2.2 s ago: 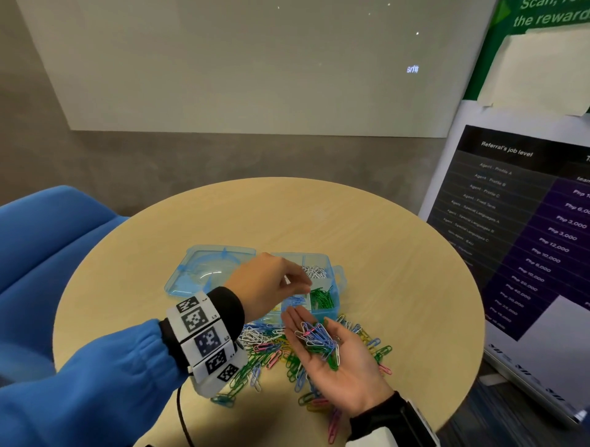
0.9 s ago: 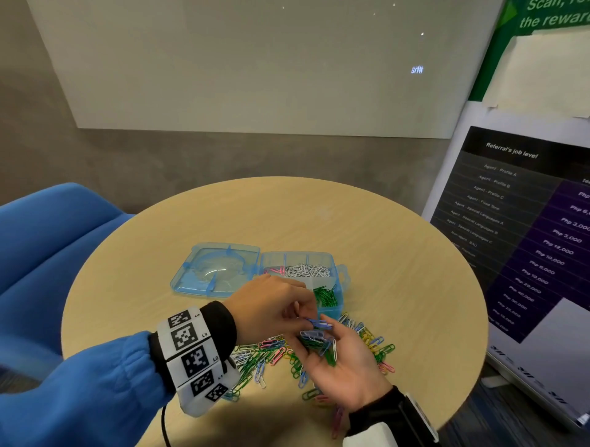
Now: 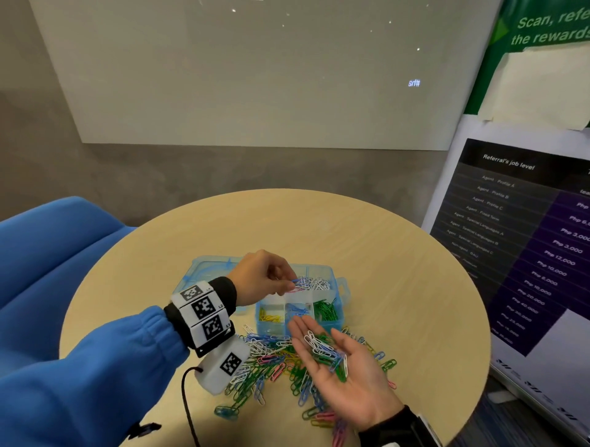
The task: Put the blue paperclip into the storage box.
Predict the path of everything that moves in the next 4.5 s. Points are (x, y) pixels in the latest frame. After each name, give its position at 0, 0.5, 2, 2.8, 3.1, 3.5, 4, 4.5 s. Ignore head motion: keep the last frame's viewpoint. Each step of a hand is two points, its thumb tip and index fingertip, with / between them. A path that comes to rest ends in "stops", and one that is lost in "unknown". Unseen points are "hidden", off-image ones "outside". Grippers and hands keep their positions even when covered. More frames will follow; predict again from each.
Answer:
bunch of colored paperclips: (327, 352) (331, 352) (338, 342) (349, 334) (348, 334) (344, 339) (345, 338) (350, 340)
white paperclip: (296, 288) (275, 259) hidden hidden hidden hidden hidden hidden
white paperclip: (346, 366) (350, 366) (354, 349) (366, 346) (363, 342) (357, 344) (360, 345) (366, 345)
left hand: (292, 285)/(292, 283) (269, 266)/(269, 265) (318, 306)/(316, 305) (321, 260)/(306, 257) (331, 308)/(331, 302) (324, 329)/(322, 320) (313, 288)/(315, 288) (316, 294)/(308, 288)
right hand: (330, 330)/(300, 327) (334, 331)/(304, 325) (335, 314)/(322, 312) (353, 311)/(322, 310) (353, 306)/(321, 308) (343, 306)/(329, 315) (348, 311)/(314, 314) (353, 312)/(320, 312)

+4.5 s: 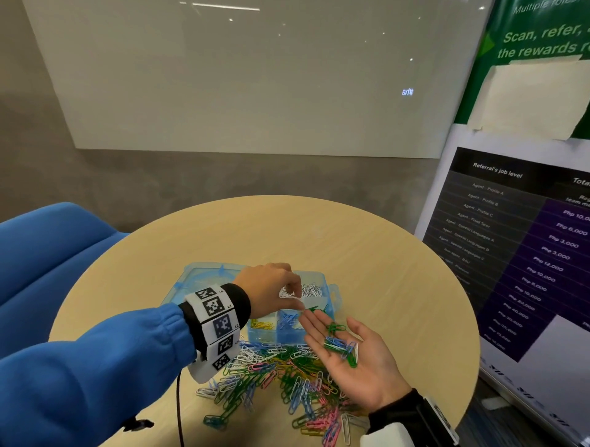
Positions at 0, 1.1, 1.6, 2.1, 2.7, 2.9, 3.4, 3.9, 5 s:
bunch of colored paperclips: (341, 347) (341, 351) (338, 355) (341, 355) (344, 361) (343, 361) (345, 353) (349, 357) (339, 354)
white paperclip: (357, 352) (356, 355) (350, 357) (353, 358) (347, 356) (346, 357) (358, 354) (354, 355) (343, 333)
left hand: (307, 301)/(299, 295) (337, 318)/(338, 316) (327, 340)/(330, 337) (304, 300)/(302, 294) (343, 355)/(347, 343) (340, 352)/(338, 341) (304, 291)/(298, 288) (336, 346)/(334, 343) (338, 331)/(337, 328)
right hand: (344, 319)/(311, 319) (354, 314)/(311, 321) (348, 314)/(307, 321) (350, 319)/(312, 325) (349, 311)/(318, 322) (345, 313)/(306, 321) (354, 316)/(316, 322) (355, 313)/(316, 318) (350, 315)/(308, 330)

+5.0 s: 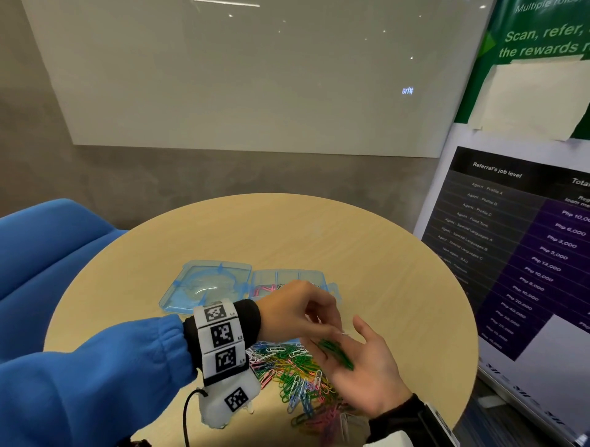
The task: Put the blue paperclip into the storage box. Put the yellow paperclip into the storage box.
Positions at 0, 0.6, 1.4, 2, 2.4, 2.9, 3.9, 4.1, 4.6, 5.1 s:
bunch of colored paperclips: (338, 353) (342, 349) (374, 333) (340, 291) (315, 315) (315, 315) hidden hidden hidden hidden
bunch of colored paperclips: hidden hidden hidden hidden hidden (302, 353) (298, 354) (293, 324) (257, 334) (251, 337)
left hand: (338, 330)/(336, 328) (300, 269)/(296, 272) (322, 315)/(322, 307) (289, 275)/(288, 276) (275, 306)/(279, 299) (255, 361)/(277, 326) (257, 335)/(269, 331) (257, 298)/(279, 322) (255, 309)/(287, 315) (259, 314)/(283, 323)
right hand: (350, 315)/(307, 329) (353, 314)/(315, 319) (390, 303)/(350, 300) (349, 257)/(334, 265) (313, 258)/(307, 257) (321, 348)/(300, 340) (298, 358)/(296, 347) (290, 326)/(289, 313) (267, 318)/(260, 310) (264, 325)/(266, 327)

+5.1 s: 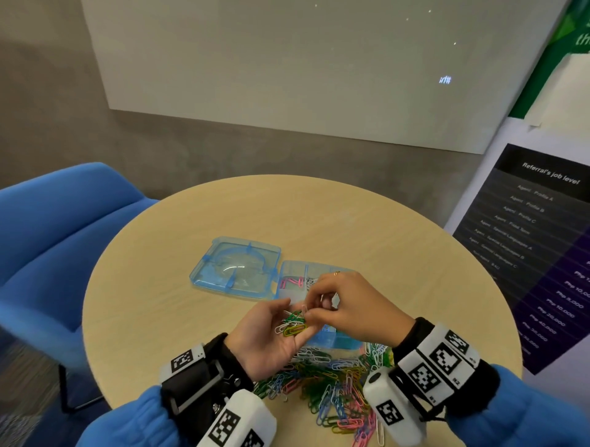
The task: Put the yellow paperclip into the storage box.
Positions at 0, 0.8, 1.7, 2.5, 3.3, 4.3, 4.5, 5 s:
bunch of colored paperclips: (291, 323) (284, 316) (295, 323) (295, 321) (258, 288) (270, 295) (247, 281) (271, 294)
yellow paperclip: hidden hidden (300, 330) (299, 330) (310, 270) hidden hidden hidden
left hand: (298, 301)/(328, 314) (281, 287)/(319, 301) (283, 287)/(321, 303) (282, 288)/(320, 303) (245, 264)/(281, 268) (251, 265)/(291, 277) (228, 257)/(265, 262) (255, 265)/(303, 280)
right hand: (304, 313)/(306, 315) (295, 311)/(297, 309) (300, 305)/(294, 302) (332, 296)/(337, 298) (310, 270)/(312, 272) (291, 273)/(294, 278) (291, 273)/(294, 278) (284, 289)/(286, 291)

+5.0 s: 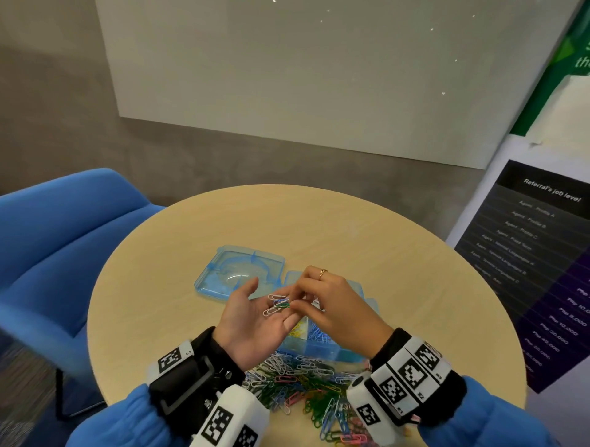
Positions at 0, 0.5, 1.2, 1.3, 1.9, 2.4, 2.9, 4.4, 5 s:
bunch of colored paperclips: (277, 305) (294, 318) (283, 315) (279, 310) (326, 297) hidden hidden hidden hidden
bunch of colored paperclips: hidden hidden hidden hidden hidden hidden (298, 385) (308, 351) (300, 346)
left hand: (262, 275)/(309, 292) (276, 285)/(325, 304) (285, 296)/(307, 298) (280, 294)/(300, 294) (324, 243)/(325, 249) (336, 276)/(347, 278) (321, 406)/(329, 401) (308, 323)/(345, 332) (284, 304)/(333, 322)
right hand: (290, 300)/(292, 302) (318, 308)/(313, 307) (323, 300)/(323, 307) (327, 301)/(326, 306) (349, 274)/(348, 278) (378, 339)/(374, 336) (381, 423)/(347, 362) (321, 346)/(314, 340) (304, 343)/(299, 334)

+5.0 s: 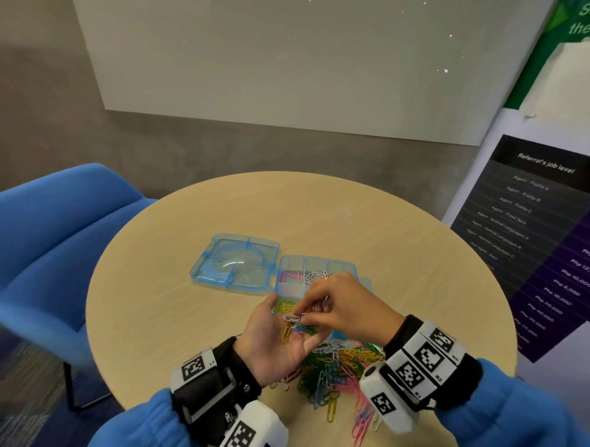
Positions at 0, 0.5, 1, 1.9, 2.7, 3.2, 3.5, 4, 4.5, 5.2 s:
green paperclip: hidden hidden hidden hidden hidden hidden hidden (312, 313) (345, 303) hidden
left hand: (278, 285)/(326, 300) (283, 288)/(328, 305) (279, 288)/(326, 311) (280, 281)/(327, 304) (281, 282)/(328, 305) (282, 280)/(328, 300) (282, 282)/(329, 302) (273, 279)/(319, 305) (276, 279)/(317, 308) (275, 278)/(324, 303)
right hand: (298, 322)/(293, 313) (291, 317)/(295, 317) (319, 265)/(322, 263) (298, 318)/(299, 315) (299, 313)/(302, 308) (296, 313)/(300, 310) (297, 304)/(302, 303) (311, 294)/(304, 284) (330, 298)/(332, 300) (306, 313)/(310, 314)

